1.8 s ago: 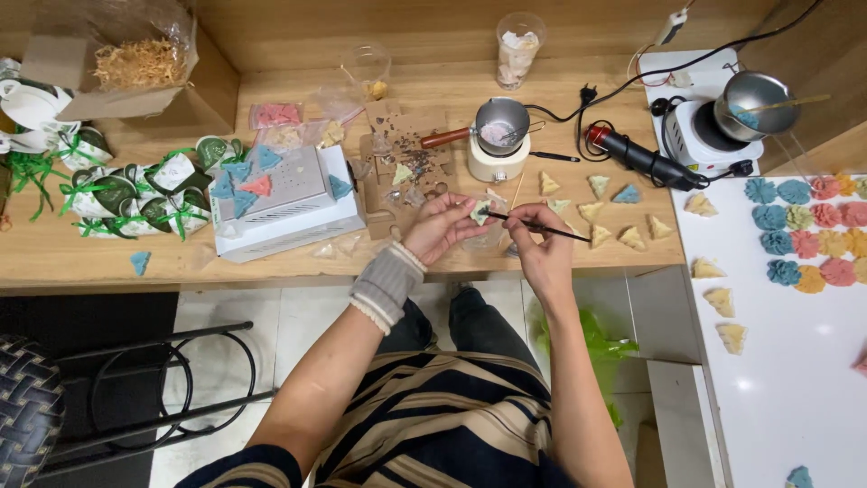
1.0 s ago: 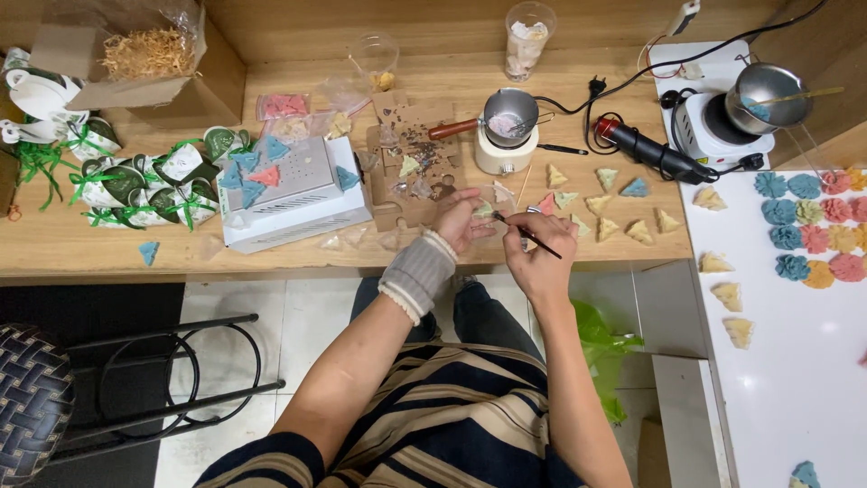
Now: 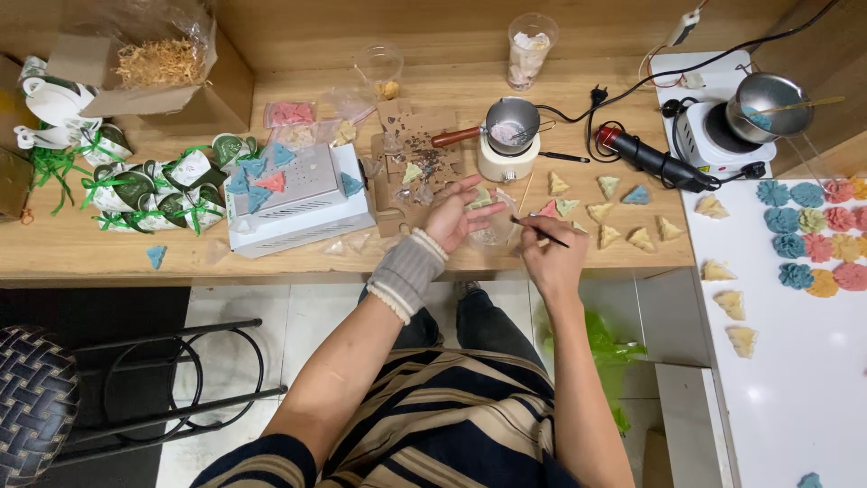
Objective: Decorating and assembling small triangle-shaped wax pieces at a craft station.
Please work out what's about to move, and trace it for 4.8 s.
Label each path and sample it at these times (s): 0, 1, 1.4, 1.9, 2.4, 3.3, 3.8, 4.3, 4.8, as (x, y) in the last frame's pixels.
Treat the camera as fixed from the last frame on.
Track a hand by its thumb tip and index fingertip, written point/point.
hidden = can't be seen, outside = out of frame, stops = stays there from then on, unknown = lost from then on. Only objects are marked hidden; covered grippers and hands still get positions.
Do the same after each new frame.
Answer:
pale green wax triangle: (481, 198) (486, 210) (492, 213) (491, 204) (493, 213) (481, 215) (483, 205) (485, 197) (488, 197)
thin black paintbrush: (540, 232) (562, 214) (530, 221) (530, 214) (535, 207) (556, 207) (538, 205) (553, 203) (535, 210)
left hand: (472, 194)/(480, 179) (484, 198)/(501, 178) (483, 221)/(506, 171) (486, 216)/(494, 176) (486, 236)/(501, 195) (484, 236)/(485, 198) (489, 228)/(492, 189) (491, 220)/(493, 180) (485, 223)/(493, 177)
right hand: (521, 231)/(516, 223) (542, 211)/(534, 206) (501, 221)/(504, 199) (503, 216)/(506, 199) (508, 215)/(503, 199) (550, 190)/(537, 194) (522, 198)/(521, 196) (536, 193)/(534, 194) (515, 209)/(515, 205)

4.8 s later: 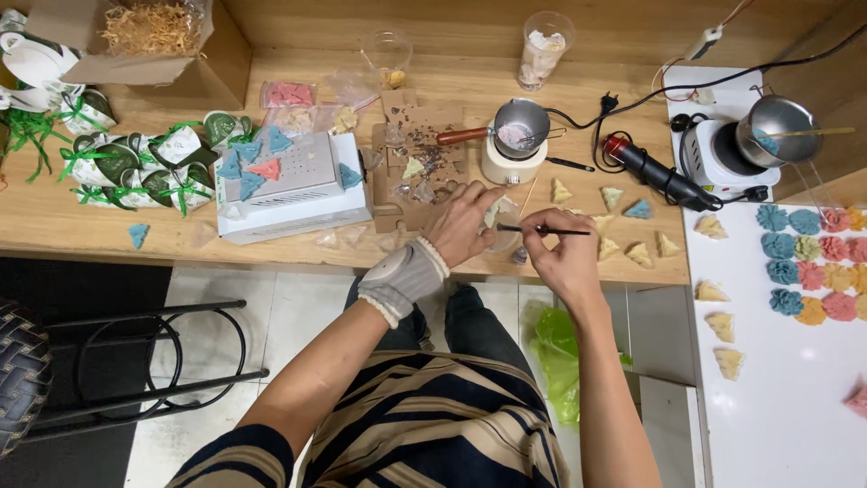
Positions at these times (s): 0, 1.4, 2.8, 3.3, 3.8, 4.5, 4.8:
pale green wax triangle: (496, 210) (535, 222) (285, 193) (302, 174) (317, 158) stops
thin black paintbrush: (545, 230) (567, 234) (559, 220) (612, 284) (611, 229) outside (778, 466)
left hand: (489, 236)/(502, 189) (502, 204)/(513, 192) (284, 204)/(276, 189) (324, 158)/(319, 139) (471, 270)/(558, 236) (626, 349)/(594, 338) (702, 345)/(707, 351)
right hand: (524, 227)/(524, 223) (541, 232)/(550, 219) (543, 206)/(535, 211) (587, 279)/(603, 271) (594, 219)/(585, 198) outside (682, 402)/(719, 376)

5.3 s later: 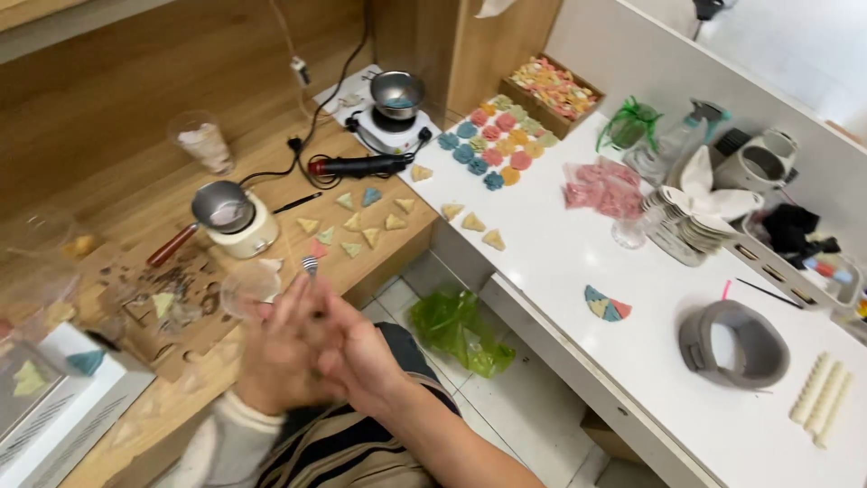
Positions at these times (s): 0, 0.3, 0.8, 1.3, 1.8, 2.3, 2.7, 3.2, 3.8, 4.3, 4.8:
thin black paintbrush: (348, 320) (230, 350) (206, 295) (240, 261) (309, 256) (312, 251) (331, 256) (326, 249) (321, 246) (275, 207) (316, 204)
clear plastic cup: (251, 289) (251, 289) (251, 289) (251, 289) (251, 289) (218, 275) (136, 183) (160, 173) (149, 168) (149, 178) (111, 208)
left hand: (353, 381)/(340, 317) (40, 448)/(31, 454) outside (28, 444)/(22, 440) (87, 389)/(63, 369) (237, 294)/(174, 271) (185, 211)/(191, 172) (199, 197)/(211, 180) (198, 185)/(207, 165) (204, 191)/(212, 169) (164, 232)/(23, 204)
right hand: (325, 292)/(274, 310) (196, 344)/(190, 377) (181, 279)/(196, 311) (227, 230)/(219, 255) (314, 223)/(295, 249) (318, 223)/(300, 248) (333, 226)/(318, 247) (322, 226)/(311, 244) (313, 226)/(311, 242) (262, 201)/(264, 199) (304, 203)/(307, 200)

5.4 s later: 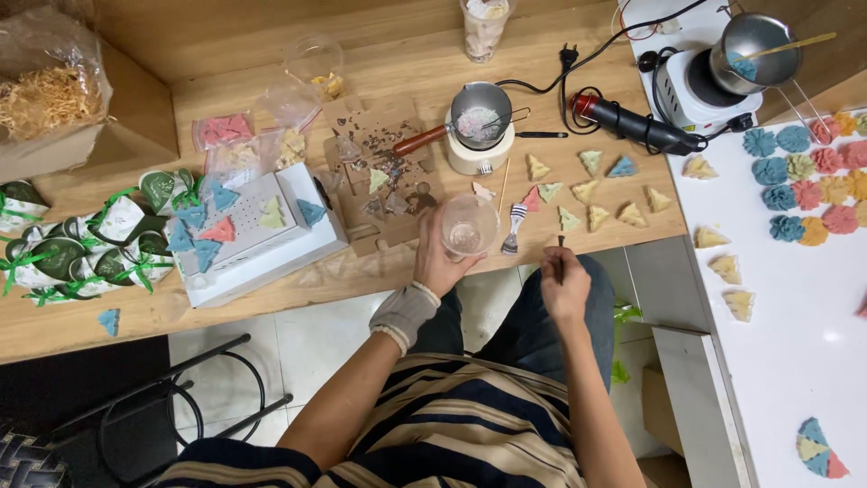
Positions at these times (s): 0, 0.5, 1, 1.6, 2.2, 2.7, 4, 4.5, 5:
pale green wax triangle: (272, 214) (272, 214) (272, 214) (272, 214) (301, 218) (400, 247) (283, 216) (275, 212) (275, 212)
thin black paintbrush: (561, 258) (591, 210) (522, 260) (492, 272) (439, 304) hidden (184, 359) (165, 341) (173, 263)
left hand: (483, 257)/(441, 202) (463, 273)/(406, 212) (214, 269)/(189, 257) (303, 233)/(268, 202) (312, 236)/(282, 212) (398, 276)/(376, 221) (281, 232)/(253, 206) (127, 322)/(89, 331) (131, 313)/(112, 325)
right hand: (548, 262)/(550, 252) (571, 228)/(586, 212) (557, 242)/(576, 223) (558, 229)/(576, 210) (546, 228)/(559, 210) (557, 254)/(508, 240) (489, 219)/(486, 217) (433, 228)/(432, 229) (471, 226)/(469, 223)

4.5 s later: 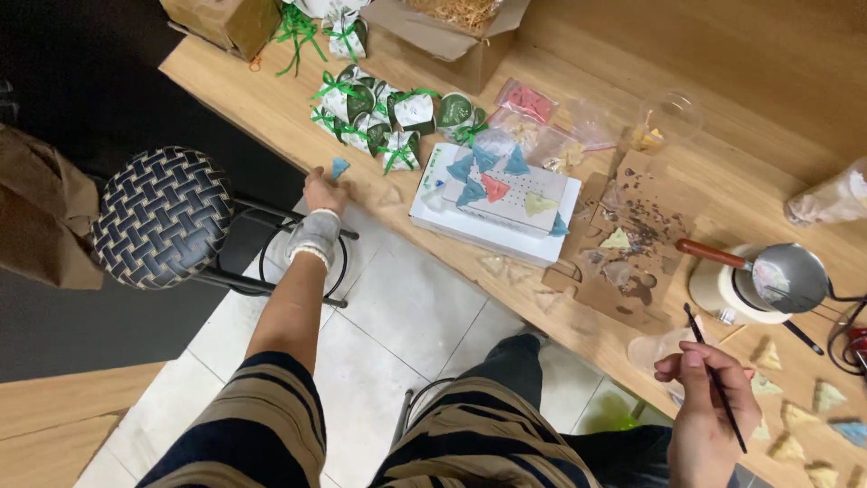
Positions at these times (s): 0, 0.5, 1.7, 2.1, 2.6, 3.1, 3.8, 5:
thin black paintbrush: (714, 377) (786, 394) (813, 445) outside stops
blue wax triangle: (337, 168) (342, 171) (727, 397) (747, 408) (783, 428) (765, 413) (752, 396) (743, 388)
small metal scraper: (714, 396) (714, 396) (714, 396) (754, 430) outside (806, 451) (797, 432) (783, 420)
left hand: (343, 182)/(318, 166) (347, 176)/(329, 174) (679, 389)/(697, 359) (697, 355)/(728, 373) (749, 430)/(781, 394) (744, 376)/(775, 368) (714, 400)/(754, 375) (704, 392)/(749, 375)
right hand: (694, 355)/(686, 352) (742, 389)/(735, 382) (673, 395)/(686, 422) (747, 449)/(752, 462) outside (825, 459)/(811, 447) (805, 431)/(797, 421) (801, 422)/(791, 414)

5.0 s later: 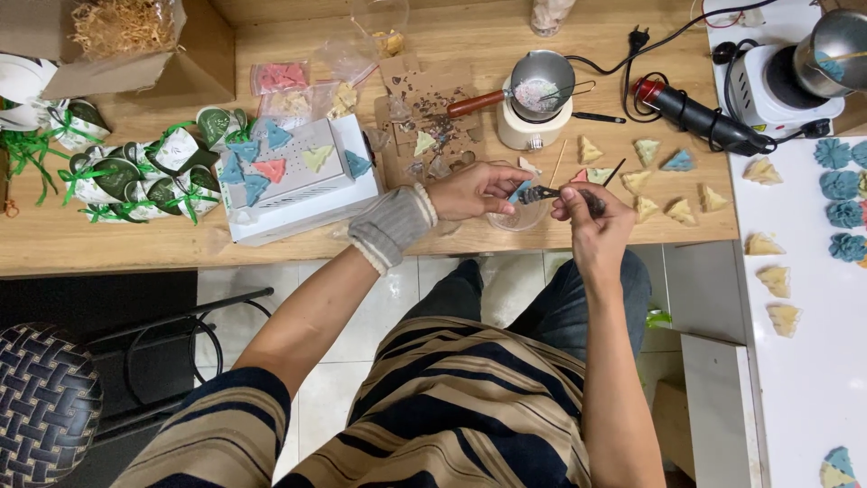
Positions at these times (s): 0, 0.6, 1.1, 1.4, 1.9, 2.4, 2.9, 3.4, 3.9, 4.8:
small metal scraper: (558, 195) (563, 190) (573, 186) (567, 187) (574, 180) (573, 186) (562, 190) (570, 193) stops
left hand: (513, 215)/(535, 178) (512, 214)/(539, 179) (510, 214)/(536, 159) (510, 211)/(536, 159) (513, 209)/(537, 158) (518, 210)/(540, 158) (514, 203)/(533, 155) (520, 204)/(538, 156) stops
right hand: (571, 188)/(565, 186) (575, 183)/(571, 182) (581, 181)/(576, 180) (576, 181)/(571, 181) (585, 176)/(582, 176) (584, 180)/(579, 180) (572, 185)/(569, 184) (580, 186)/(575, 186) (584, 193)/(575, 194) (587, 189)/(578, 190)

